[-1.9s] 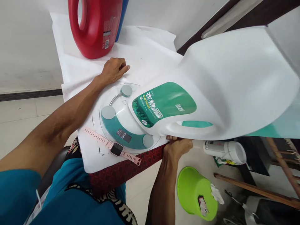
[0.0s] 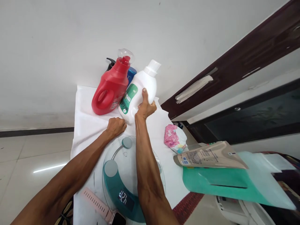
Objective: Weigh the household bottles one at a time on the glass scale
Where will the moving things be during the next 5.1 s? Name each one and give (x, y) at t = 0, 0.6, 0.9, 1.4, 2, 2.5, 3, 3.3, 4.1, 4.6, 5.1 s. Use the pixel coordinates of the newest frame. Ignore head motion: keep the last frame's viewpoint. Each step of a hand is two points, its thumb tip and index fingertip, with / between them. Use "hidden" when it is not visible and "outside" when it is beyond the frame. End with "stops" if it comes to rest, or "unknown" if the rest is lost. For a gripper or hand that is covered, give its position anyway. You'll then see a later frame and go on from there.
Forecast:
pink pack of wet wipes: (175, 137) (175, 137) (173, 136) (175, 132) (150, 167) (148, 164) (148, 164) (152, 172) (123, 116) (111, 113) (110, 117)
left hand: (125, 123)/(123, 127) (125, 123)/(121, 127) (125, 123)/(121, 127) (125, 123)/(122, 126) (125, 123)/(121, 125) (124, 123)/(121, 125) (144, 139)/(140, 128) (147, 193)/(171, 160) (127, 130)/(124, 112) (132, 127)/(125, 109) (146, 139)/(139, 132)
right hand: (147, 88)/(143, 95) (162, 118)/(181, 118) (167, 132)/(186, 131) (168, 130)/(182, 124) (153, 165)/(161, 148) (181, 169)/(173, 179) (178, 166)/(172, 178) (178, 167)/(171, 176) (178, 164)/(169, 172) (183, 167)/(172, 173) (231, 187)/(244, 200)

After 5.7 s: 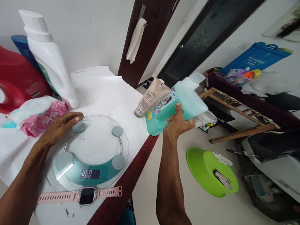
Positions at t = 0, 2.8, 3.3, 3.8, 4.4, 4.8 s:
translucent bottle of green detergent: (174, 106) (107, 106) (84, 75) (77, 67) (79, 69) (79, 69)
beige squeeze tube: (151, 96) (151, 96) (151, 96) (151, 96) (150, 99) (156, 91)
left hand: (84, 119)/(83, 118) (72, 116)/(79, 123) (72, 115)/(78, 125) (73, 114)/(82, 121) (77, 116)/(82, 120) (78, 115)/(82, 119)
right hand: (180, 100)/(176, 114) (108, 107)/(119, 121) (79, 63)/(89, 70) (74, 56)/(80, 65) (143, 97)/(152, 97) (142, 94)/(145, 98)

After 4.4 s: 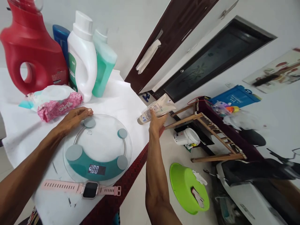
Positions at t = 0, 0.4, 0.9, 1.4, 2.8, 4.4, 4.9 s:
beige squeeze tube: (157, 109) (168, 104) (121, 114) (136, 104) (137, 86) (115, 74) (115, 74)
small clear bottle with white cap: hidden hidden (153, 106) (153, 106) (153, 106) (154, 107) (126, 125)
right hand: (151, 107)/(158, 108) (157, 105)/(156, 108) (105, 127)/(109, 124) (151, 130)/(142, 133) (119, 97)/(124, 96) (153, 98)/(155, 103) (114, 126)/(119, 118)

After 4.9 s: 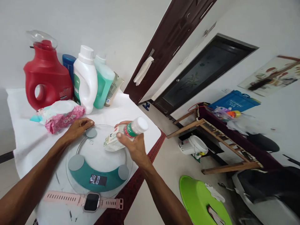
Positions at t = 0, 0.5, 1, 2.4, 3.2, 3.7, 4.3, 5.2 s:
pink pack of wet wipes: (60, 116) (60, 116) (60, 116) (60, 116) (60, 116) (60, 116) (60, 115) (106, 143)
small clear bottle with white cap: (124, 134) (109, 140) (109, 139) (120, 120) (103, 99) stops
left hand: (96, 122)/(94, 126) (95, 123)/(93, 126) (98, 122)/(93, 126) (94, 124)/(94, 128) (93, 125)/(94, 128) (85, 123)/(85, 122) (65, 121)/(48, 110) (108, 150)/(103, 140)
right hand: (113, 135)/(117, 127) (95, 146)/(104, 132) (149, 129)/(142, 136) (105, 128)/(116, 120) (101, 111)/(113, 102) (134, 125)/(133, 133) (135, 124)/(134, 130) (134, 124)/(135, 128)

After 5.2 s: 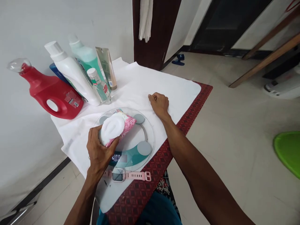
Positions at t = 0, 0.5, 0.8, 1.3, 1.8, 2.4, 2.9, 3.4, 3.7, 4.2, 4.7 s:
pink pack of wet wipes: (116, 128) (115, 128) (115, 128) (115, 128) (106, 136) (180, 79) (190, 85) (187, 85) (190, 86) stops
left hand: (116, 134)/(107, 127) (82, 114)/(90, 116) (79, 115)/(88, 119) (87, 116)/(90, 121) (86, 117)/(90, 121) (88, 119)/(91, 121) (89, 119)/(91, 121) (90, 119)/(91, 121) (90, 112)/(90, 114) (112, 94)/(94, 86) (106, 78)/(92, 70)
right hand: (148, 95)/(151, 100) (148, 93)/(150, 100) (148, 94)/(151, 101) (128, 105)/(134, 92) (111, 143)/(100, 129) (167, 80)/(184, 71) (180, 85)/(199, 72) (181, 82)/(197, 77) (169, 84)/(177, 76) (144, 91)/(145, 95) (142, 91)/(140, 95)

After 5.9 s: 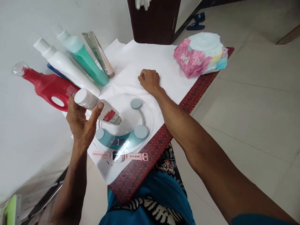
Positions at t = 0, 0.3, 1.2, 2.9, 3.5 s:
white detergent bottle with green label: (67, 67) (67, 67) (67, 67) (67, 67) (64, 73)
small clear bottle with white cap: (100, 108) (101, 108) (101, 110) (166, 36) (166, 36)
left hand: (104, 104)/(88, 101) (73, 109)/(82, 113) (104, 120)/(96, 102) (124, 60)/(104, 51) (70, 65)/(75, 74)
right hand: (140, 77)/(138, 80) (140, 80)/(138, 81) (140, 83)/(139, 83) (148, 98)/(148, 103) (147, 98)/(151, 102)

